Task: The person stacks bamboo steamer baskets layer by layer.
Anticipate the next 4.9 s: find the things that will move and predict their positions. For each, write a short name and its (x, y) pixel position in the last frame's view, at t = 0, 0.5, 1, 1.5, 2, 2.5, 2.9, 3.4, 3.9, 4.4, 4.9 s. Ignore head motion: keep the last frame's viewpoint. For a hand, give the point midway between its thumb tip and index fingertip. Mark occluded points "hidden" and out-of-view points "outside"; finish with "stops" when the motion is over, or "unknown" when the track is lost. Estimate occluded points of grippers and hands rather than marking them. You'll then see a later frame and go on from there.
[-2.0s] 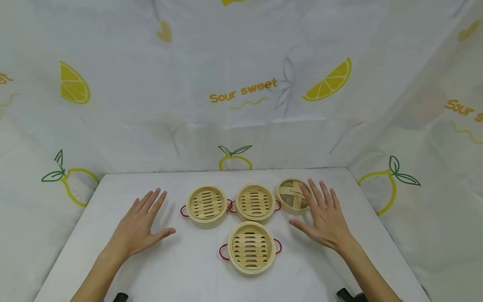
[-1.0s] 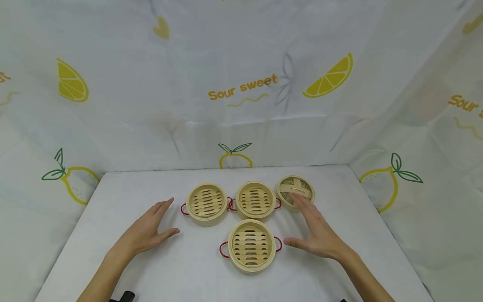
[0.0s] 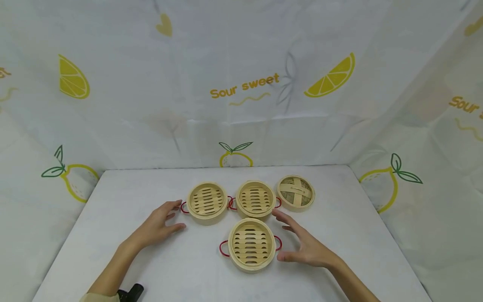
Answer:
bamboo steamer basket with red handles: (251, 246) (251, 246) (251, 246) (251, 246) (251, 246) (251, 246) (250, 246) (248, 241) (245, 232) (240, 226) (234, 220)
right hand: (281, 233) (271, 242) (266, 245) (261, 245) (259, 245) (259, 246) (259, 245) (258, 241) (255, 234) (251, 227) (246, 222)

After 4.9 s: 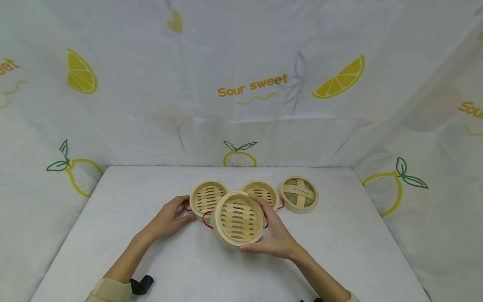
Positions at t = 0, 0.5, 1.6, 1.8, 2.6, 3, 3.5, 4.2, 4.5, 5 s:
bamboo steamer basket with red handles: (239, 220) (234, 213) (219, 204) (219, 204) (214, 198) (214, 196) (212, 195) stops
right hand: (250, 222) (247, 215) (229, 204) (228, 203) (224, 199) (223, 196) (222, 194) stops

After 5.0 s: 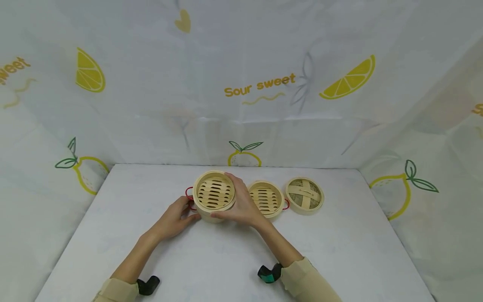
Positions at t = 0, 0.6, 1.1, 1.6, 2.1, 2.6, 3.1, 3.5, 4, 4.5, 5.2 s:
right hand: (223, 194) (222, 193) (223, 193) (222, 193) (223, 193) (225, 193) (231, 192) (240, 189) (249, 188) (258, 190) (265, 195)

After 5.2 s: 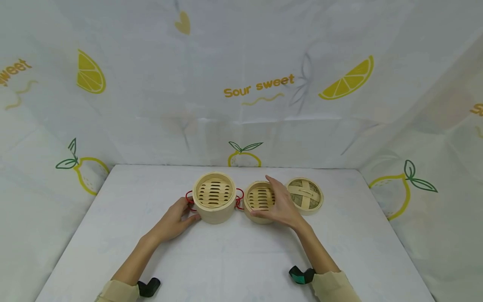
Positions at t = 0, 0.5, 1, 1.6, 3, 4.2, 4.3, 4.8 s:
bamboo steamer basket with red handles: (262, 200) (263, 200) (263, 200) (261, 200) (265, 198) (258, 187) (257, 187) (249, 186)
right hand: (265, 195) (267, 200) (267, 201) (267, 200) (276, 197) (270, 189) (269, 189) (261, 188)

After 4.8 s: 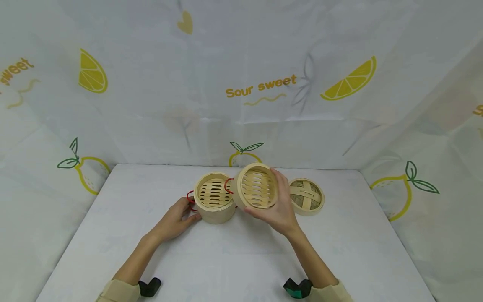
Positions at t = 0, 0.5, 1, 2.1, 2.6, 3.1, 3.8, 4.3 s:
bamboo steamer basket with red handles: (254, 187) (247, 186) (244, 183) (225, 184) (217, 184) (215, 183) stops
right hand: (263, 189) (254, 187) (251, 185) (232, 185) (223, 185) (221, 184) (218, 182) (217, 182)

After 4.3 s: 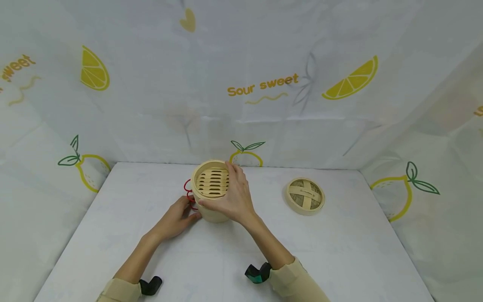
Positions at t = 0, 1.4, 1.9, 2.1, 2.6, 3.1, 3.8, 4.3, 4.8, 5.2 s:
right hand: (218, 181) (219, 182) (227, 181) (229, 181) (238, 180) (251, 179) (266, 188) (280, 188) (294, 189) (305, 188)

